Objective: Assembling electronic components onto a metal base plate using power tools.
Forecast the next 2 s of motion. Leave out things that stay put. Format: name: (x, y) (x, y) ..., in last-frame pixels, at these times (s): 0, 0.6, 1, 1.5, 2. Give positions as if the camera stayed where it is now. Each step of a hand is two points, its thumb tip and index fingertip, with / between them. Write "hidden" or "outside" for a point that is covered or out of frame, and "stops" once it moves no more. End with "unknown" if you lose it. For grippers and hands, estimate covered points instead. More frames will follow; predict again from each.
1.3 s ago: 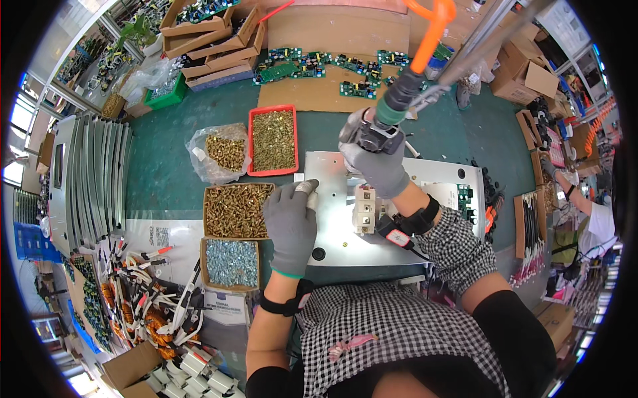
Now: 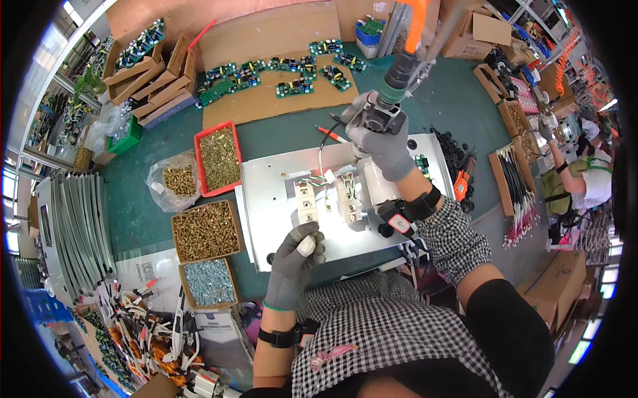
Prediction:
pneumatic screwdriver with orange hose: (387, 102) (467, 200) (459, 212) (439, 216) (434, 219)
small brass screw: hidden (344, 231) (346, 238) (362, 237) (363, 230)
left hand: (309, 240)/(315, 228) (334, 232)/(350, 228) (337, 240)/(353, 235) (354, 260)/(368, 264) (335, 248)/(349, 234)
right hand: (354, 130)/(361, 100) (394, 235)/(418, 182) (388, 237)/(406, 193) (388, 238)/(395, 206) (388, 234)/(399, 206)

